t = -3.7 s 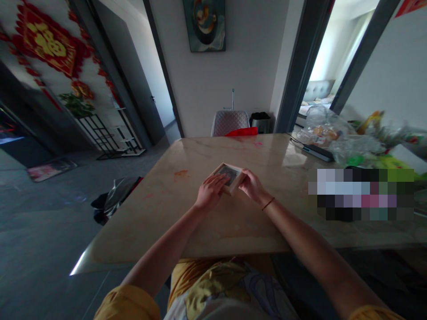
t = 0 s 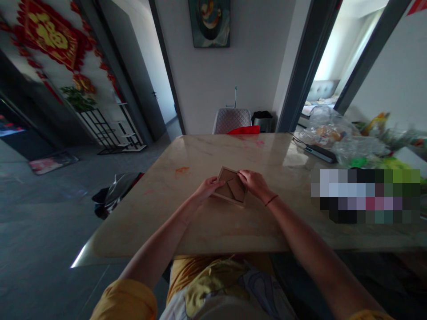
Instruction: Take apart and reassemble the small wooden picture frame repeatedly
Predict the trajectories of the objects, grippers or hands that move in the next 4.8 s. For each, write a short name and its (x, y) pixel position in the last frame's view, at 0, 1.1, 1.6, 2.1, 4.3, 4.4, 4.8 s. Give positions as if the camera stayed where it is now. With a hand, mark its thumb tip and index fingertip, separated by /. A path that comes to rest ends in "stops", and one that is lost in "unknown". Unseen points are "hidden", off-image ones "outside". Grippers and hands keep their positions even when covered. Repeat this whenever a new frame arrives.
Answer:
small wooden picture frame: (230, 187) (225, 175) (224, 176) (224, 176) hidden hidden (224, 181)
brown backing board: (230, 187) (225, 175) (224, 176) (224, 176) (223, 181) (223, 179) (238, 165)
left hand: (226, 182)/(226, 181) (218, 174)/(218, 173) (217, 174)/(217, 175) (211, 173)/(214, 172) unknown
right hand: (239, 175)/(237, 176) (235, 175)/(236, 173) (235, 180)/(236, 184) (234, 178)/(235, 177) (226, 184)/(231, 180) (227, 182)/(231, 180) (242, 167)/(239, 172)

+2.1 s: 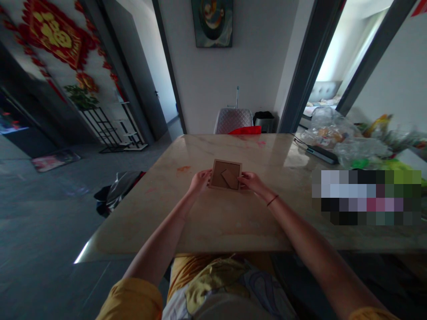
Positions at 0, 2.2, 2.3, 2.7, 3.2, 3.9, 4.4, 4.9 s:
brown backing board: (225, 175) (225, 180) (225, 178) (240, 165) (253, 163) (253, 161) (249, 171) (258, 174)
right hand: (236, 178)/(236, 177) (228, 183)/(232, 180) (229, 182)/(232, 179) (244, 167)/(241, 172) (258, 163)/(251, 165) (252, 168)/(254, 166) (255, 173)/(257, 170) (243, 168)/(239, 164)

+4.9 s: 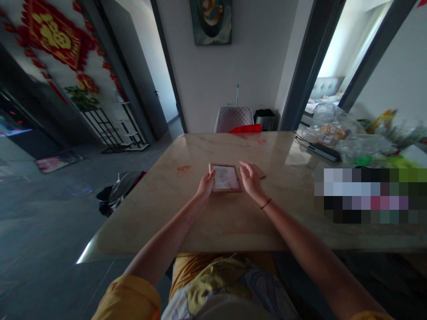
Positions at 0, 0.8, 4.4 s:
small wooden picture frame: (225, 178) (236, 177) (234, 173)
small printed photo: (225, 178) (235, 175) hidden
left hand: (215, 170)/(220, 175) (240, 190)/(240, 177) (235, 188)/(234, 173)
right hand: (243, 167)/(239, 163) (248, 166)/(238, 172) (249, 166)/(237, 171)

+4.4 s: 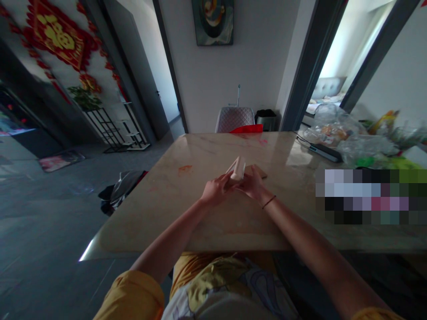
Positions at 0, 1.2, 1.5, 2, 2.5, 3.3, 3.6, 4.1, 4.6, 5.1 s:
small wooden picture frame: (236, 172) (216, 168) (212, 172) (213, 173) (213, 175) (211, 172) stops
small printed photo: hidden (240, 180) (240, 179) (241, 179) (240, 178) (239, 176) (233, 173) (224, 168) (226, 167) (228, 169)
left hand: (236, 187)/(235, 172) (214, 167)/(213, 167) (208, 169)/(210, 170) (207, 175)/(208, 178) (208, 176)/(204, 176) (233, 185)/(237, 182) (227, 177)/(230, 174) (225, 178)/(229, 174) (226, 179)/(231, 176) (223, 179)/(229, 169)
right hand: (250, 166)/(238, 170) (244, 172)/(241, 172) stops

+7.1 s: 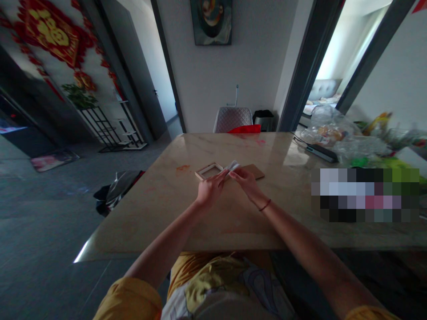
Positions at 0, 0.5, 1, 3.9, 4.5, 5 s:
small wooden picture frame: (211, 173) (211, 173) (213, 176) hidden (227, 186) (227, 186)
small printed photo: (231, 169) (225, 172) (231, 164) (232, 178) (228, 179) (229, 181)
left hand: (222, 180)/(228, 170) (224, 183)/(231, 177) (204, 163)/(205, 163) unknown
right hand: (229, 174)/(229, 175) (233, 174)/(237, 179) (240, 170)/(241, 171) (243, 172)/(240, 170) (239, 173)/(236, 170) (240, 176)/(236, 175)

